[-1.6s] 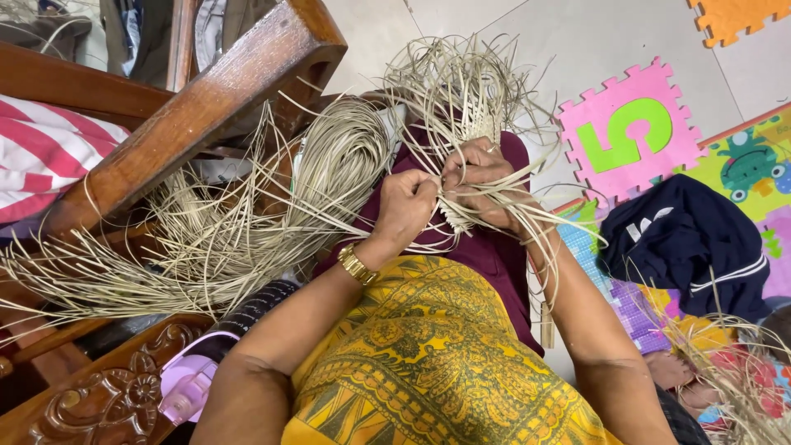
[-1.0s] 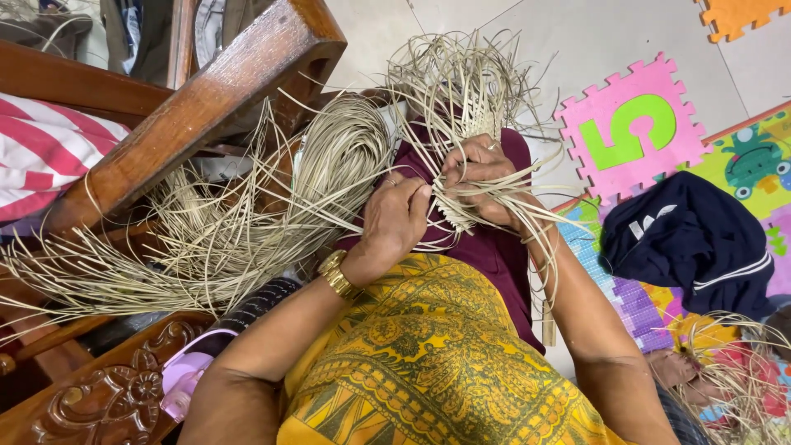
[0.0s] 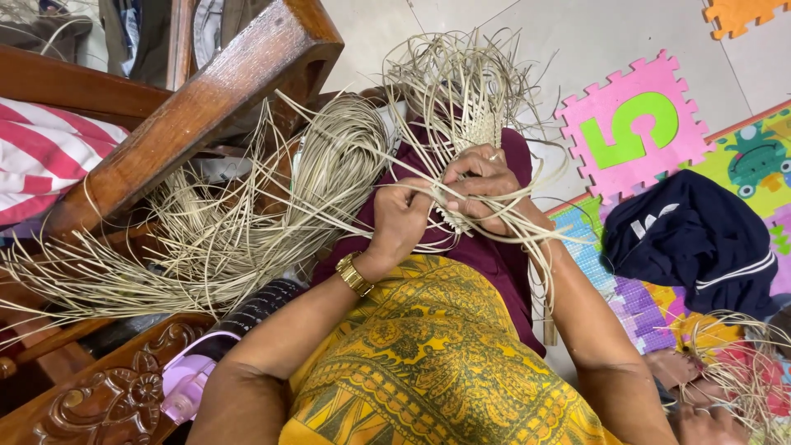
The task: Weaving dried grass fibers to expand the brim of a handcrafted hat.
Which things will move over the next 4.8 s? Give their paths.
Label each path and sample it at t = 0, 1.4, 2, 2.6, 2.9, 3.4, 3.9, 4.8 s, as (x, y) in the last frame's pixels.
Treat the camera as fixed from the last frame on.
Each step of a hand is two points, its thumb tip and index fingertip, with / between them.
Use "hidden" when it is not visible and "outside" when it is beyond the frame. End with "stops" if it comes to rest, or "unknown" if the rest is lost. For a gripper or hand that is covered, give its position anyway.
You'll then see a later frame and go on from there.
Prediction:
left hand: (427, 195)/(438, 201) (434, 191)/(440, 193) (433, 186)/(441, 185) (431, 180)/(436, 178) (425, 180)/(430, 180) (430, 185)/(435, 189) (426, 186)/(437, 195) (431, 185)/(434, 183)
right hand: (442, 204)/(439, 200) (446, 199)/(443, 198) (443, 187)/(450, 169) (440, 183)/(436, 179) (437, 195)/(436, 192) (442, 196)/(438, 195) (455, 186)/(456, 183) (441, 178)/(441, 172)

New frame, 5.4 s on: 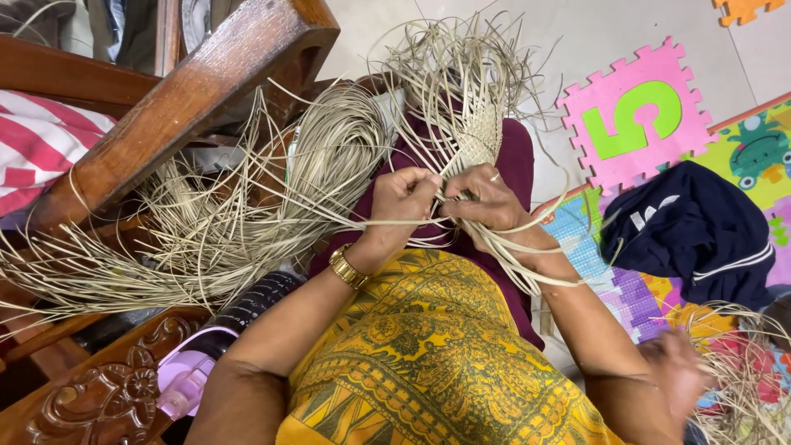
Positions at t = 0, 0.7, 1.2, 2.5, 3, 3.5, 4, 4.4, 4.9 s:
right hand: (449, 221)/(441, 219) (552, 166)/(585, 137) (444, 209)/(453, 197) (438, 208)/(444, 198) (440, 184)/(437, 179) (431, 181)/(430, 178) (443, 202)/(449, 208) (534, 175)/(569, 142) (452, 204)/(468, 227)

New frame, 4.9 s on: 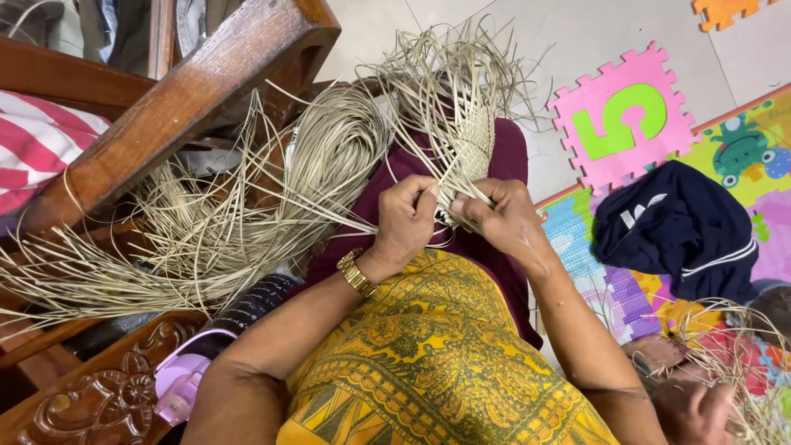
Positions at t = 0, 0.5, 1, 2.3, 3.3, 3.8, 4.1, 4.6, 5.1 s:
left hand: (432, 189)/(443, 190) (436, 186)/(436, 187) (427, 184)/(430, 184) (428, 181)/(438, 180) (429, 173)/(441, 169) (437, 171)/(445, 167) (431, 171)/(440, 169) (437, 174)/(451, 174) (442, 176)/(447, 178)
right hand: (452, 205)/(469, 227) (464, 144)/(458, 163) (440, 176)/(452, 157) (439, 183)/(442, 187) (449, 177)/(443, 164) (454, 165)/(444, 152) (465, 163)/(462, 159) (466, 192)/(444, 166) (443, 153)/(449, 148)

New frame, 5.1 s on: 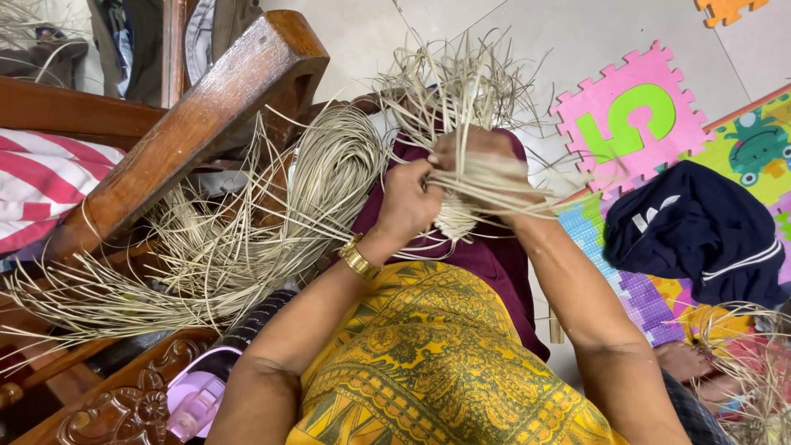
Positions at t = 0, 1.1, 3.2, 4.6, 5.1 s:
partly woven grass hat: (462, 142) (467, 143) (457, 150) (455, 150) (451, 153)
left hand: (436, 184)/(441, 185) (447, 184)/(444, 184) (436, 159)/(432, 164) (434, 155)/(430, 172) (428, 152)/(427, 155)
right hand: (433, 161)/(439, 156) (451, 171)/(449, 164) (703, 153)/(703, 164) (447, 200)/(450, 192) (434, 230)/(446, 207)

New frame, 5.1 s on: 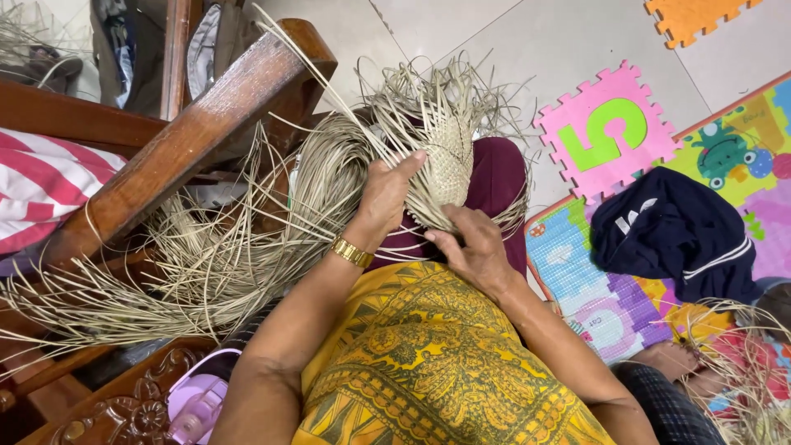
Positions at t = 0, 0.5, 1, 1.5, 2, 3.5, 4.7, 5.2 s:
partly woven grass hat: (442, 158) (441, 157) (431, 133) (435, 154) (434, 160) (448, 145) (440, 161) (441, 159)
left hand: (421, 157)/(419, 161) (410, 159)/(411, 159) (416, 165)/(409, 131) (390, 180)/(396, 181) (398, 179)/(399, 186) (447, 176)/(451, 168) (420, 184)/(418, 186) (414, 189)/(422, 188)
right hand: (427, 232)/(439, 210) (453, 228)/(450, 221) (462, 176)/(452, 161) (513, 184)/(501, 173) (476, 187)/(490, 162) (438, 186)/(436, 190) (462, 184)/(464, 176) (456, 196)/(458, 182)

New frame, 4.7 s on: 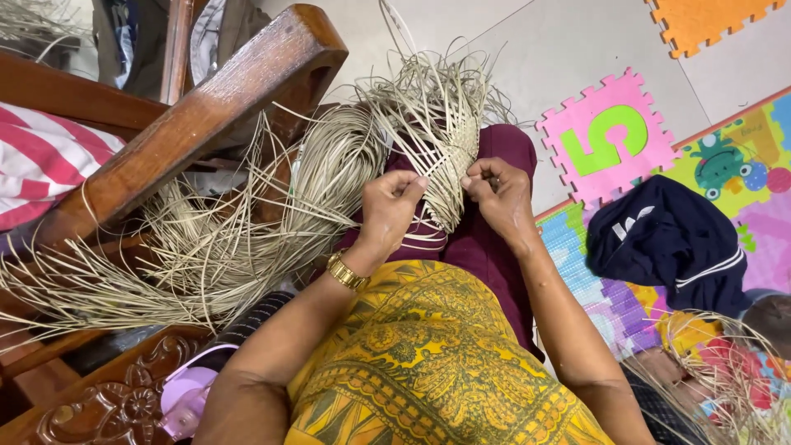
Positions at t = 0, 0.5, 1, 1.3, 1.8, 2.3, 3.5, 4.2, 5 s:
left hand: (425, 180)/(423, 182) (419, 185)/(427, 185) (422, 186)/(427, 188) (423, 186)/(427, 190) (431, 187)/(440, 185) stops
right hand: (467, 182)/(469, 175) (460, 194)/(464, 180) (474, 179)/(473, 172) (477, 164)/(490, 118) (440, 178)/(442, 174) (455, 122)/(452, 128) (438, 184)/(443, 175) (441, 194)/(438, 194) (443, 183)/(445, 180)

